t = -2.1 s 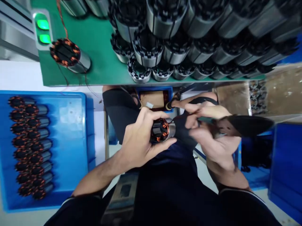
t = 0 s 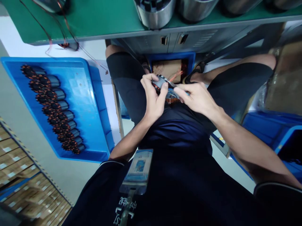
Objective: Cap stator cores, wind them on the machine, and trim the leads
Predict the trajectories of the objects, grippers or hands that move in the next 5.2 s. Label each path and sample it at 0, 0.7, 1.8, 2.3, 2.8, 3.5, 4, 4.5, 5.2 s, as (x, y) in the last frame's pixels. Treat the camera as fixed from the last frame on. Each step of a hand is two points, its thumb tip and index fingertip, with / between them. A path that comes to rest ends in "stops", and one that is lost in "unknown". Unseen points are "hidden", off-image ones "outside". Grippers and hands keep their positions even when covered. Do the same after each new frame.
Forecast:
copper-wound stator: (163, 87) (168, 98) (172, 103) (172, 104) (172, 103) (176, 105) (167, 101) (182, 113) (49, 84)
teal-handled wire cutters: (178, 94) (190, 85) (203, 110) (200, 113) (195, 105) (198, 109) (204, 96) (170, 92) (169, 104)
left hand: (166, 83)/(156, 82) (181, 114)/(164, 91) (178, 117)/(178, 86) (178, 114)/(177, 91) (170, 107)/(167, 98) (176, 105)/(171, 103) (170, 105)/(168, 99) (177, 133)/(166, 116) (66, 78)/(64, 86)
right hand: (171, 90)/(173, 97) (173, 106)/(174, 102) (196, 115)/(184, 97) (200, 111)/(180, 94) (196, 108)/(180, 87) (198, 107)/(183, 88) (176, 117)/(177, 104) (166, 134)/(181, 126) (159, 118)/(160, 104)

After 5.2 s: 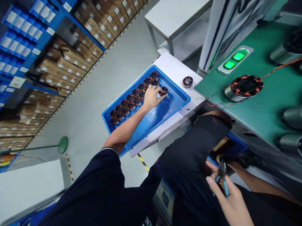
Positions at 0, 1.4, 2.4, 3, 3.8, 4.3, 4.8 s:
copper-wound stator: (163, 92) (166, 86) stops
copper-wound stator: (244, 88) (288, 216) (257, 178) (272, 194) (226, 152) (268, 193) (262, 189)
teal-handled wire cutters: (223, 177) outside outside outside (226, 167) (268, 195) (272, 218)
left hand: (170, 94)/(162, 94) (261, 217)/(297, 207) (257, 192)/(243, 173) (273, 213)/(256, 192) (227, 152)/(216, 144) (237, 205)/(247, 161) (259, 196)/(257, 176)
right hand: (206, 178)/(207, 163) (299, 219)/(301, 209) (253, 223)/(259, 200) (254, 221)/(264, 197) (227, 152)/(223, 163) (247, 195)/(235, 182) (245, 208)/(252, 193)

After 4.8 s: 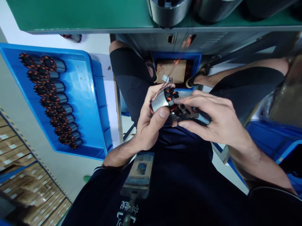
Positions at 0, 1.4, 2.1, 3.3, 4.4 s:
copper-wound stator: (164, 102) (176, 109) (177, 113) (172, 110) (71, 95)
teal-handled wire cutters: (193, 114) (203, 111) (199, 114) (198, 118) (191, 103)
left hand: (165, 110)/(172, 87) (179, 124)/(178, 95) (176, 100)/(179, 101) (176, 104)/(173, 96) (77, 99)/(56, 84)
right hand: (177, 124)/(171, 109) (200, 113)/(191, 87) (194, 111)/(182, 95) (197, 115)/(183, 95) (183, 108)/(178, 101)

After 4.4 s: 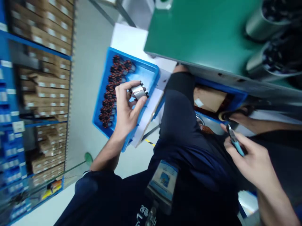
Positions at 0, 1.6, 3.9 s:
copper-wound stator: (139, 92) (116, 76) hidden
teal-handled wire cutters: (235, 139) (125, 99) hidden
left hand: (146, 98)/(140, 84) (143, 132)/(138, 136) outside
right hand: (224, 141)/(219, 132) (127, 112)/(126, 105) unknown

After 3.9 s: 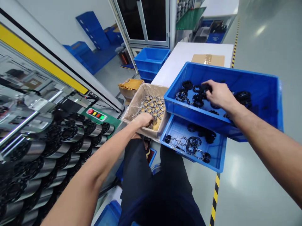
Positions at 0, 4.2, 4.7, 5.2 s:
black plastic end cap: hidden (121, 209) (120, 209) (123, 202)
right hand: (203, 89)/(203, 85) (125, 225)/(116, 203) (123, 225)/(115, 201) (116, 225)/(119, 198)

